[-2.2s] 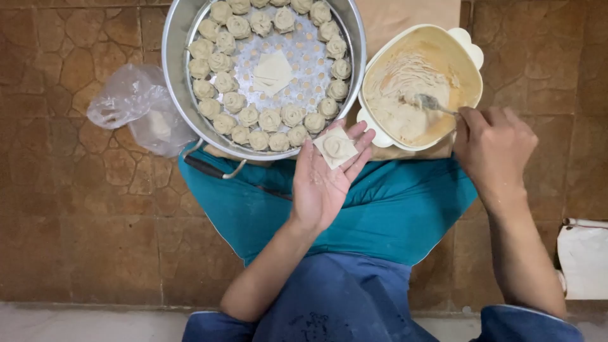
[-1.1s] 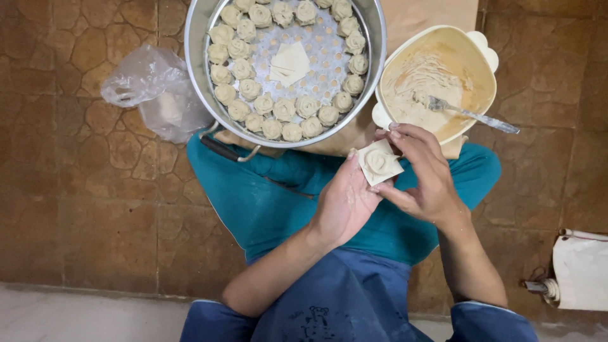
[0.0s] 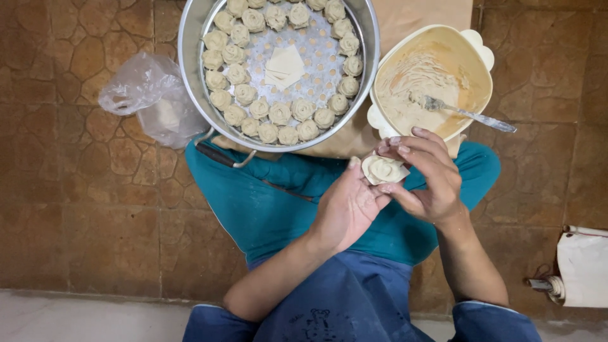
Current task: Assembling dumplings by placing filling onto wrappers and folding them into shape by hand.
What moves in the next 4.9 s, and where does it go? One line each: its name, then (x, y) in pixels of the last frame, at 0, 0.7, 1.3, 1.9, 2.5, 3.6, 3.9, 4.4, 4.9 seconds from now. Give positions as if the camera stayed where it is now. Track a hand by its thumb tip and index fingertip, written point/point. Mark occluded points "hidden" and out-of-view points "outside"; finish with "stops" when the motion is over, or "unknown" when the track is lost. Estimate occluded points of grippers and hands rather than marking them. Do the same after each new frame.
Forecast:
dumpling with square wrapper: (384, 170) (386, 168) (373, 157) (368, 157) (373, 155) (382, 164) (367, 165) (361, 167) (378, 161)
left hand: (357, 161)/(383, 141) (373, 162)/(389, 154) (361, 161)/(371, 135) (357, 162)/(366, 133) (359, 161)/(363, 147) (354, 172)/(366, 155) (333, 140)/(380, 118) (328, 152)/(355, 112) (322, 128)/(375, 110)
right hand: (380, 184)/(401, 146) (383, 191)/(402, 142) (381, 171)/(393, 157) (377, 166)/(398, 138) (384, 160)/(404, 140) (389, 172)/(409, 146) (369, 173)/(385, 147) (350, 176)/(358, 146) (360, 175)/(369, 136)

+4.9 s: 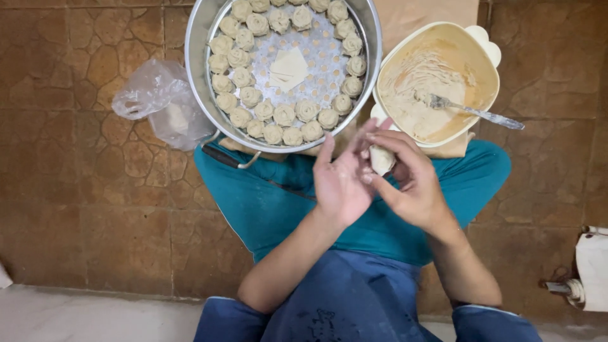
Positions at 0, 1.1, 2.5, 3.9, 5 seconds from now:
dumpling with square wrapper: (381, 160) (354, 164) (345, 164) (367, 150) (368, 150)
metal fork: (473, 111) (473, 111) (473, 111) (431, 89) (437, 94)
left hand: (325, 128)/(378, 110) (323, 124)/(379, 100) (332, 128)/(367, 101) (357, 120)/(392, 113) (359, 120)/(392, 110)
right hand: (363, 174)/(371, 135) (358, 185)/(362, 173) (392, 170)/(398, 158) (450, 85)/(443, 92) (458, 89)/(451, 94)

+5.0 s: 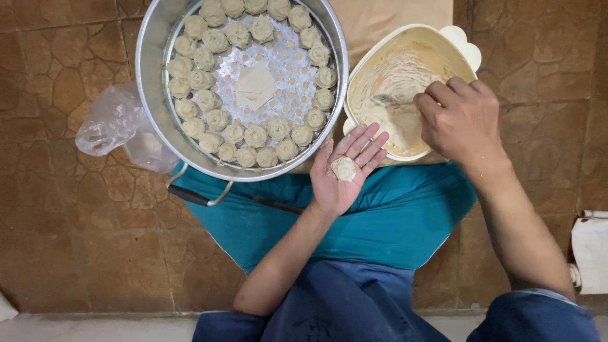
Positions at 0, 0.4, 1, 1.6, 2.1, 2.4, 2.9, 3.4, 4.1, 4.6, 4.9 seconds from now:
dumpling with square wrapper: (343, 169) (344, 167) (334, 170) (328, 168) (334, 176) (337, 187) (336, 194) (338, 203) (333, 200) (326, 196) (323, 196)
metal fork: (411, 103) (418, 106) (443, 104) (479, 92) (464, 173) (417, 206) (421, 199) (404, 205) (399, 189) (388, 219) (391, 222)
left hand: (330, 139)/(365, 125) (330, 137)/(366, 123) (311, 141)/(352, 118) (302, 136)/(344, 112) (309, 136)/(361, 119) (316, 146)/(368, 129) (314, 151)/(369, 139) (317, 158)/(380, 144) (315, 159)/(364, 134) (317, 160)/(347, 126) (318, 169)/(340, 125)
right hand: (432, 98)/(425, 103) (426, 105)/(424, 102) (460, 105)/(460, 100) (517, 95)/(520, 100) (506, 166)/(501, 169) (454, 192)/(453, 193) (457, 186)/(454, 185) (444, 185)/(439, 188) (433, 183)/(449, 186) (429, 215)/(422, 218) (432, 217)/(425, 220)

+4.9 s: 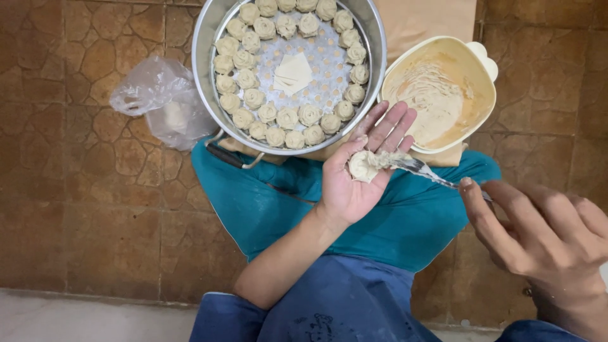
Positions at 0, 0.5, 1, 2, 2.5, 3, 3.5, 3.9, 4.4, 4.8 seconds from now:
dumpling with square wrapper: (363, 166) (366, 170) (366, 172) (373, 172) (366, 173) (375, 171) (374, 171) (374, 178) (370, 175) (365, 171)
metal fork: (438, 180) (442, 180) (443, 181) (446, 182) (450, 189) (446, 183) (450, 181) (442, 186) (444, 187) (452, 193)
left hand: (366, 137)/(386, 104) (351, 129)/(391, 109) (367, 151)/(392, 111) (365, 140)/(404, 116) (368, 148)/(386, 116) (374, 144)/(405, 125) (372, 143)/(396, 119) (370, 155)/(400, 118) (373, 146)/(394, 116) (370, 147)/(388, 113)
right hand: (471, 182)/(465, 184) (476, 186)/(464, 180) (494, 193)/(464, 180) (492, 192)/(468, 183) (483, 194)/(467, 193) (485, 196)/(467, 185) (478, 184)/(472, 189) (478, 188)/(467, 189) (480, 186)/(465, 189) (482, 194)/(473, 199)

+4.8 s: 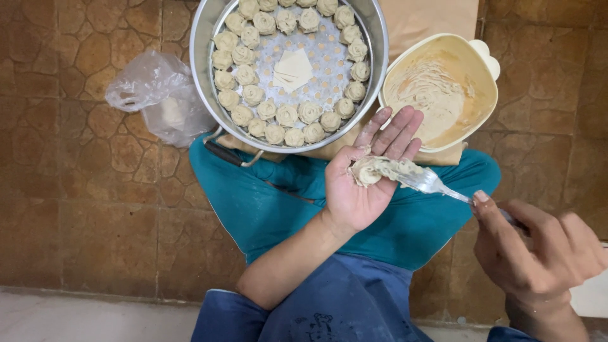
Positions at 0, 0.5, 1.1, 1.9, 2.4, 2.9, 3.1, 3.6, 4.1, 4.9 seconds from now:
metal fork: (453, 194) (442, 186) (459, 191) (454, 192) (454, 188) (448, 191) (446, 188) (449, 190) (452, 192) (449, 186)
left hand: (371, 147)/(390, 112) (368, 137)/(401, 116) (372, 145)/(391, 114) (374, 147)/(392, 119) (370, 149)/(401, 116) (366, 141)/(391, 119) (368, 143)/(400, 120) (368, 143)/(391, 119) (362, 141)/(389, 117) (372, 138)/(399, 117)
right hand: (483, 195)/(475, 200) (478, 196)/(465, 192) (486, 197)/(483, 200) (490, 194)/(479, 196) (488, 192)/(475, 193) (485, 204)/(465, 195) (476, 193)/(465, 192) (483, 194)/(471, 195) (483, 203)/(472, 200) (480, 187)/(470, 192)

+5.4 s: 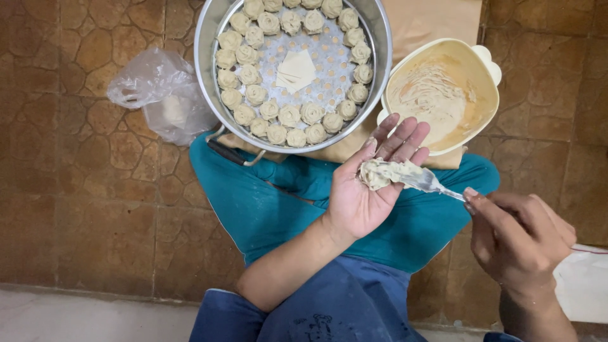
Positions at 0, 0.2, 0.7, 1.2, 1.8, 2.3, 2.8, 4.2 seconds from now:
dumpling with square wrapper: (374, 174) (373, 174) (377, 176) (376, 173) (372, 174) (372, 179) (370, 172) (348, 156)
metal fork: (447, 192) (456, 194) (458, 189) (458, 197) (456, 200) (460, 198) (474, 201) (438, 121)
left hand: (375, 141)/(396, 118) (376, 142)/(394, 117) (373, 140)/(403, 124) (369, 146)/(391, 114) (369, 146)/(392, 118) (372, 152)/(396, 122) (355, 134)/(388, 114) (330, 125)/(363, 109)
right hand: (474, 192)/(469, 197) (494, 193)/(483, 201) (497, 190)/(485, 195) (488, 203)/(482, 208) (495, 205)/(479, 206) (495, 201)/(485, 205) (518, 211)/(506, 209) (449, 122)/(447, 122)

